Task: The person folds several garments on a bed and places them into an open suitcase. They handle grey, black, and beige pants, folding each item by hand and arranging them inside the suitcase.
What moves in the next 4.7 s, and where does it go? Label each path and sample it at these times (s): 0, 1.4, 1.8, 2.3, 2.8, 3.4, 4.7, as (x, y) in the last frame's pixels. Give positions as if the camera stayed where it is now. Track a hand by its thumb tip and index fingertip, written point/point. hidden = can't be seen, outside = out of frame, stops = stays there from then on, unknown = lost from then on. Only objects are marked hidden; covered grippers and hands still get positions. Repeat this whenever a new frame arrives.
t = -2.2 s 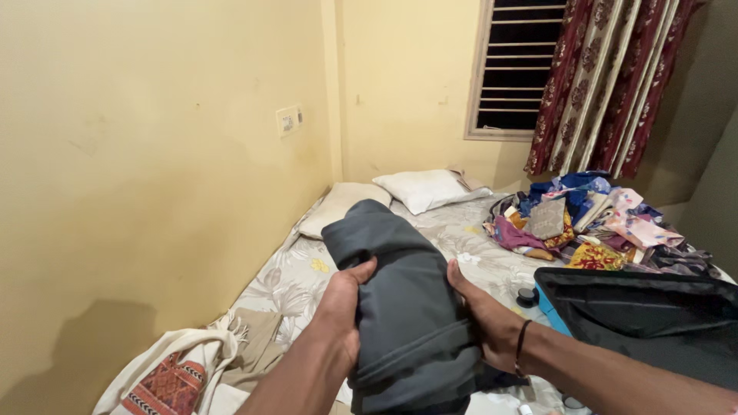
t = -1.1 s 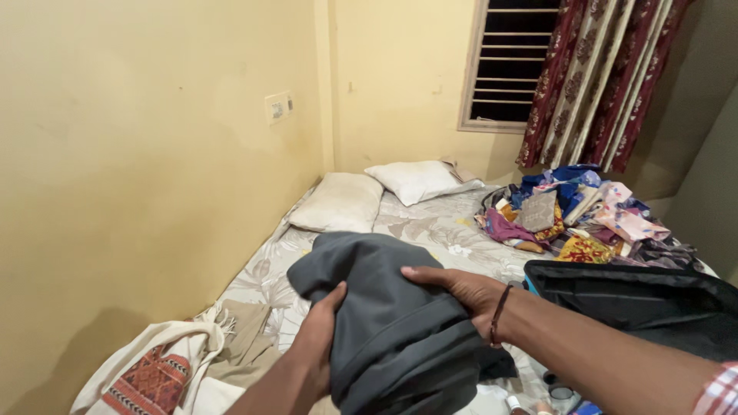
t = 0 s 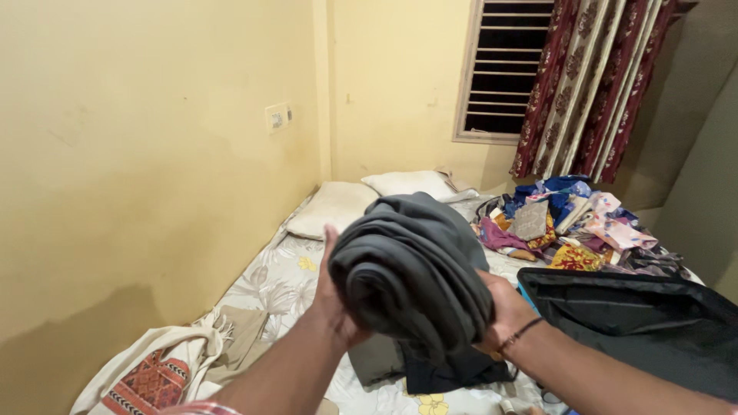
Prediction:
grey pants: (411, 274) (426, 279) (460, 287) (431, 290) (439, 302) (415, 331) (436, 366)
left hand: (326, 226)/(404, 241) (466, 343)/(469, 320) (416, 286)/(397, 302) (340, 267)/(353, 303) (380, 270)/(401, 287) (368, 300)/(374, 304) (388, 319)/(408, 322)
right hand: (462, 264)/(433, 267) (456, 279)/(441, 298) (487, 265)/(473, 279) (481, 258)/(465, 271) (485, 248)/(450, 264) (445, 306)/(421, 320) (484, 345)/(460, 357)

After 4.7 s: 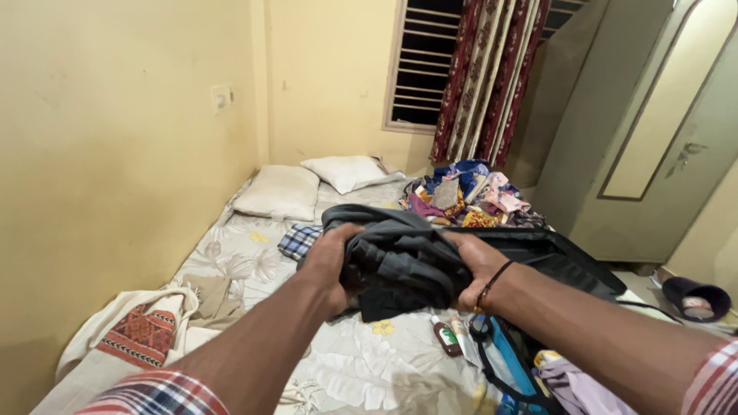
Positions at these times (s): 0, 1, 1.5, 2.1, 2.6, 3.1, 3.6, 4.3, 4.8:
grey pants: (398, 251) (454, 276) (492, 279) (577, 264) (584, 273) (624, 293) (656, 304) (621, 361) (630, 372)
left hand: (366, 219)/(377, 227) (384, 254)/(408, 244) (431, 264)/(438, 251) (521, 234)/(498, 234) (551, 241)/(553, 240) (613, 258)/(594, 270) (632, 292)/(597, 280) (592, 372)/(554, 348) (593, 369)/(551, 347)
right hand: (427, 235)/(412, 244) (533, 232)/(504, 255) (570, 243)/(548, 260) (671, 273)/(581, 282) (631, 292)/(609, 295) (671, 306)/(644, 290) (717, 315)/(700, 290) (677, 360)/(667, 342) (678, 366)/(677, 344)

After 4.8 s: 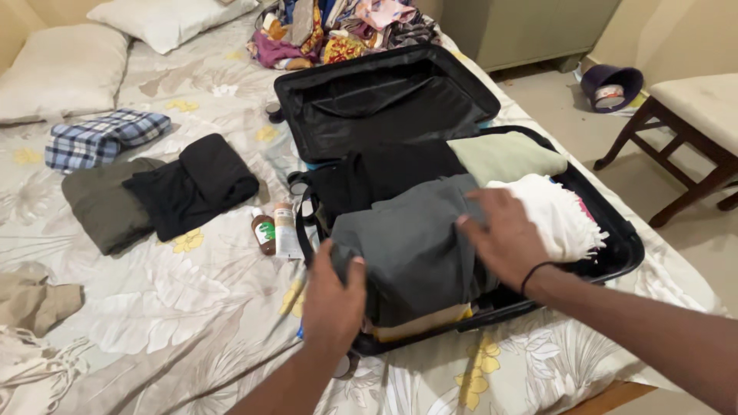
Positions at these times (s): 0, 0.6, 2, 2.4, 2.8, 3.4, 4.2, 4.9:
grey pants: (409, 248) (422, 233) (426, 240) (422, 242) (424, 244) (398, 222) stops
left hand: (359, 259)/(326, 240) (403, 276)/(374, 294) (442, 277)/(376, 231) (432, 290)/(374, 235) (389, 256)/(358, 237) (307, 277)/(294, 255) outside outside
right hand: (467, 226)/(474, 198) (458, 257)/(465, 193) (480, 294)/(444, 204) (473, 298)/(451, 205) (479, 282)/(474, 209) (403, 239)/(410, 194) (159, 288)/(157, 241) (65, 331)/(73, 283)

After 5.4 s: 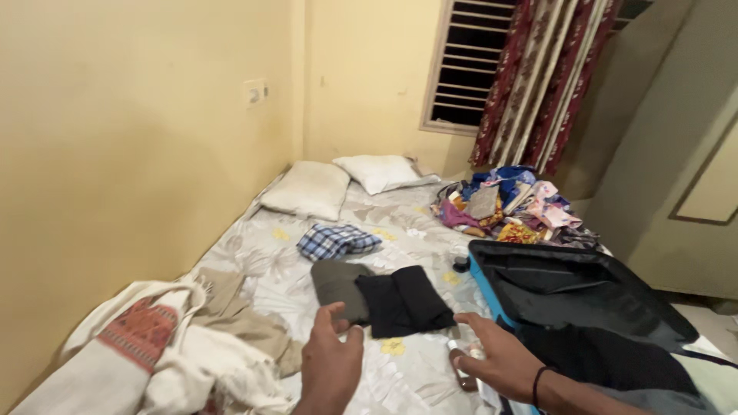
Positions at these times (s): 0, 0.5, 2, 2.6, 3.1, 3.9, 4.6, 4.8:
black pants: (404, 302) (404, 302) (404, 302) (404, 302) (404, 302) (402, 269) (408, 244) (401, 227)
left hand: (356, 327)/(337, 307) (394, 314)/(375, 297) (360, 297)/(350, 277) (354, 296)/(340, 275) (336, 299)/(324, 280) (372, 287)/(362, 270) (369, 251)/(349, 224) (374, 237)/(360, 222)
right hand: (457, 359)/(457, 319) (505, 361)/(502, 326) (425, 331)/(434, 303) (400, 317)/(399, 297) (394, 326)/(388, 312) (422, 273)/(417, 272) (422, 184)/(411, 190) (413, 148)/(399, 154)

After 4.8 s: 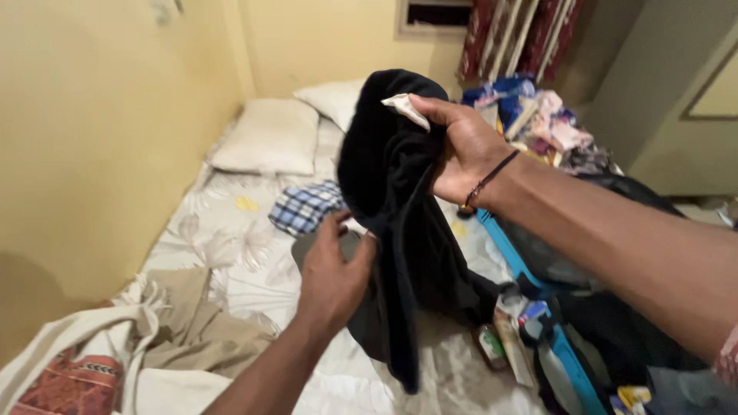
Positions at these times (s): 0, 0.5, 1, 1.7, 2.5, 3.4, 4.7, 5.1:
black pants: (409, 225) (374, 239) (382, 260) (372, 257) (371, 234) (391, 236) (375, 234) (388, 205)
left hand: (370, 234)/(346, 210) (356, 214)/(307, 192) (349, 234)/(345, 240) (390, 241)/(352, 211) (360, 214)/(363, 194) (372, 187)/(380, 215) (340, 176)/(340, 174) (333, 287)/(329, 256)
right hand: (414, 93)/(392, 105) (367, 64)/(352, 81) (418, 130)/(409, 142) (398, 146)/(396, 149) (424, 130)/(415, 161) (401, 164)/(385, 152) (375, 162)/(370, 159) (402, 67)/(385, 81)

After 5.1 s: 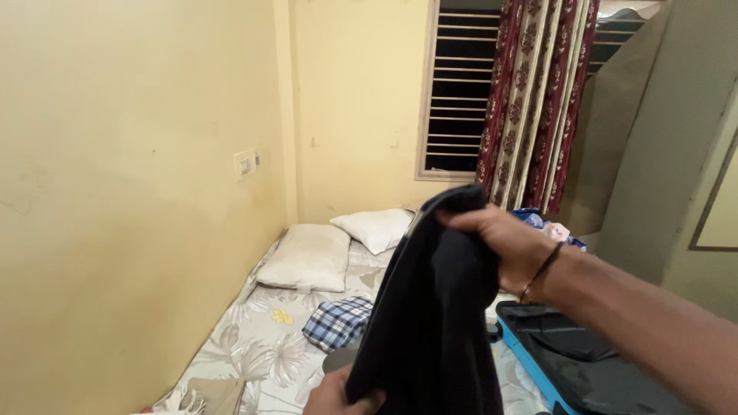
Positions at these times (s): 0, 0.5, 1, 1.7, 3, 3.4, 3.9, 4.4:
black pants: (432, 317) (415, 330) (414, 313) (424, 330) (426, 388) (443, 390) (464, 406) (449, 382)
left hand: (380, 392)/(375, 363) (328, 309)/(335, 333) (378, 275)/(386, 279) (358, 279)/(347, 286) (363, 305)/(347, 286) (405, 298)/(389, 301) (435, 289)/(434, 294) (425, 300)/(421, 293)
right hand: (444, 222)/(432, 229) (490, 233)/(479, 255) (429, 242)/(423, 245) (464, 262)/(454, 271) (478, 306)/(473, 303) (491, 280)/(483, 273) (449, 315)/(451, 316) (454, 320)/(456, 333)

